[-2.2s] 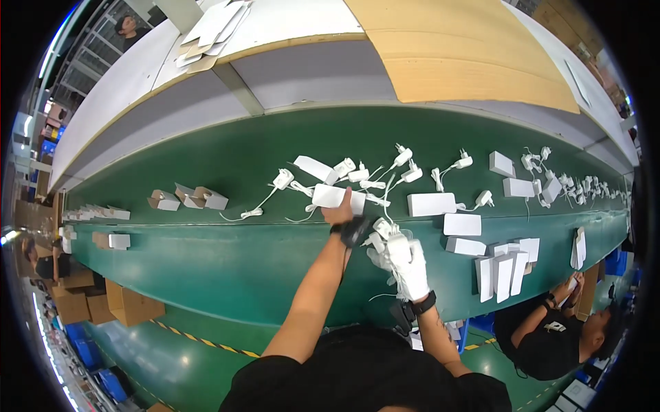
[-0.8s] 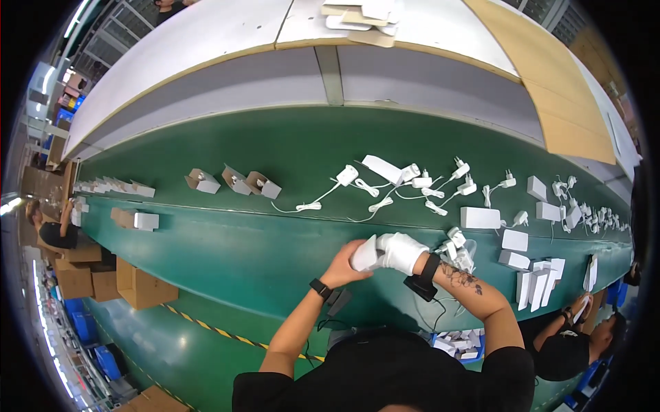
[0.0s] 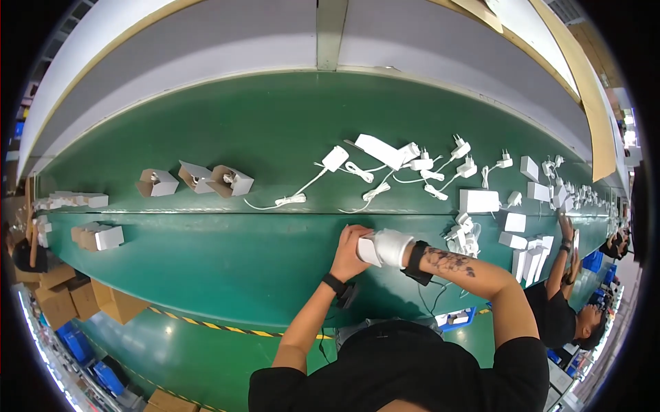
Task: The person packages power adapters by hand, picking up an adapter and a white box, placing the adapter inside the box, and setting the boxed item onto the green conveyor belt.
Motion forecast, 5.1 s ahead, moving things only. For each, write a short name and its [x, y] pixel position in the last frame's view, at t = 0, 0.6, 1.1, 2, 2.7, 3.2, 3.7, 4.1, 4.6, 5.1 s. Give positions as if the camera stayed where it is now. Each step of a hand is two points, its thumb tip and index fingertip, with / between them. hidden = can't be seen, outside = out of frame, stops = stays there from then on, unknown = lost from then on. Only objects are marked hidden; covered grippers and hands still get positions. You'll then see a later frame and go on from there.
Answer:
white cardboard box: [369, 250] [274, 189] stops
white cardboard box: [379, 151] [379, 151] [379, 151] [403, 219] [349, 201] [314, 157] stops
white cardboard box: [478, 201] [478, 201] [478, 201] [478, 201] [478, 201] [478, 201] [478, 201] [478, 201] [426, 211] [422, 226]
white power adapter: [335, 158] [343, 191] [392, 235] [456, 231] [332, 199] [288, 143] [288, 143] hidden hidden hidden
white power adapter: [421, 164] [421, 164] [421, 164] [421, 164] [421, 164] [370, 178] [444, 230] [450, 227] [448, 221] [434, 225]
left hand: [371, 254]/[364, 231] [290, 230]/[278, 224] [380, 222]/[387, 202] [382, 242]/[398, 198] [330, 214]/[316, 181] [308, 199]/[291, 188] [412, 225]/[419, 210] [459, 224]/[453, 198] [448, 247]/[452, 204] [437, 262]/[436, 214]
right hand: [372, 247]/[369, 241] [348, 194]/[348, 181] [397, 260]/[394, 247] [464, 240]/[449, 233] [420, 207]/[417, 194] [389, 184]/[388, 171] [470, 266]/[466, 242] [467, 257]/[466, 234] [474, 236]/[467, 217] [468, 245]/[456, 229]

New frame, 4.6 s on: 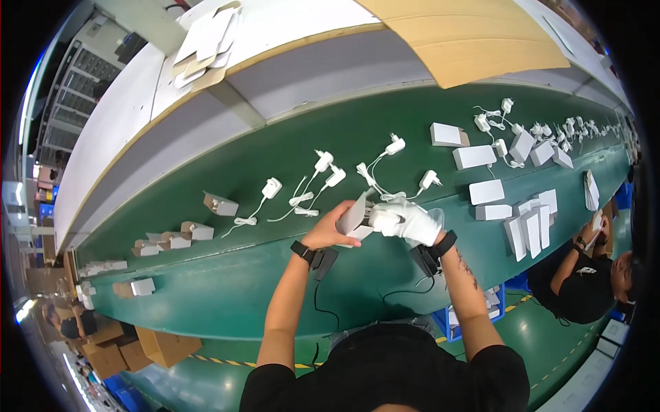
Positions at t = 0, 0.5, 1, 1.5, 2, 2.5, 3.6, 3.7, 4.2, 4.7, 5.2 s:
white cardboard box: [356, 217] [322, 242] [299, 245] [230, 244] [193, 253] stops
white cardboard box: [474, 157] [474, 157] [474, 157] [474, 157] [474, 157] [474, 157] [359, 224] [344, 233] [210, 214] [205, 217] [205, 217]
white power adapter: [383, 219] [346, 236] [331, 235] [235, 242] hidden hidden hidden hidden hidden hidden hidden
white power adapter: [271, 188] [271, 188] [271, 188] [278, 200] [385, 179] [423, 218] [390, 212] [373, 226] hidden hidden hidden
white power adapter: [324, 162] [324, 162] [324, 162] [324, 162] [324, 162] [324, 162] [324, 162] [324, 162] [324, 162] [285, 184] [402, 250]
white power adapter: [335, 177] [335, 177] [335, 177] [335, 177] [335, 177] [335, 177] [335, 177] [335, 177] [335, 177] [297, 196] [403, 253]
white power adapter: [395, 146] [395, 146] [395, 146] [395, 146] [395, 146] [395, 146] [395, 146] [395, 146] [344, 159] [348, 171] [461, 237]
white power adapter: [429, 179] [429, 179] [429, 179] [429, 179] [429, 179] [429, 179] [429, 179] [429, 179] [429, 179] [429, 179] [347, 198]
left hand: [362, 244]/[362, 205] [349, 260]/[344, 219] [338, 246]/[320, 218] [253, 242]/[229, 241] [296, 252]/[306, 251] [412, 199]/[418, 192] [381, 245]/[372, 205] [366, 248]/[354, 212] [252, 213]/[219, 211] [310, 205]/[302, 188] [411, 255]/[397, 239]
right hand: [382, 228]/[376, 212] [365, 239]/[353, 228] [336, 237]/[334, 230] [283, 211]/[278, 198] [391, 188]/[381, 181] [418, 240]/[418, 226] [390, 222]/[390, 217] [371, 227]/[369, 222] [338, 179]/[338, 154] [340, 184]/[348, 173] [467, 233]/[461, 228]

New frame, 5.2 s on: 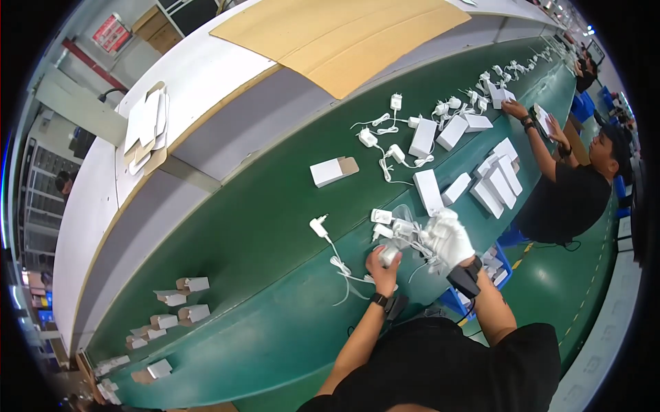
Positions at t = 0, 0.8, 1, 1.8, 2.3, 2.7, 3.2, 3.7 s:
white cardboard box: [333, 171] [333, 171] [333, 171] [333, 171] [333, 171] [304, 193] [379, 234] [395, 244]
white cardboard box: [428, 192] [428, 192] [428, 192] [428, 192] [428, 192] [425, 179] [450, 184] [450, 184]
white power adapter: [437, 221] [486, 181] [466, 224] [410, 206] [412, 214] [413, 192] [426, 226] [401, 234]
left hand: [399, 257]/[381, 247] [389, 257]/[371, 239] [389, 240]/[406, 225] [378, 216]/[384, 206] [366, 218]/[356, 198] [295, 217]/[284, 192] [357, 254]/[348, 220] [382, 262]/[361, 231]
right hand: [442, 216]/[434, 214] [474, 190]/[467, 189] [439, 240]/[429, 235] [404, 221]/[389, 213] [412, 238]/[407, 230] [414, 207]/[413, 196] [424, 238]/[403, 234] [388, 244]/[377, 238]

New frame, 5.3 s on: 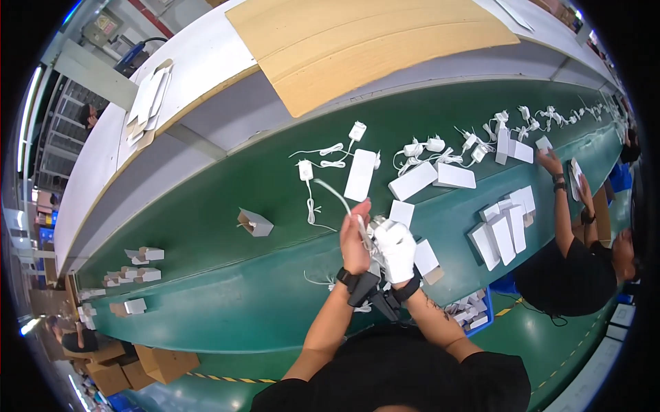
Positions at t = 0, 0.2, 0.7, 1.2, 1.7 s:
white cardboard box: [360, 175] [360, 175] [345, 200] [345, 237] [255, 237]
white power adapter: [381, 229] [372, 227] [411, 215] [364, 232] [260, 235]
left hand: [353, 215]/[363, 202] [353, 205]/[366, 193] [350, 216]/[339, 191] [351, 261]/[347, 220] [276, 238]/[253, 228]
right hand: [371, 235]/[377, 227] [359, 234]/[363, 215] [410, 224]/[397, 207] [364, 240]/[362, 231] [289, 200]/[297, 177]

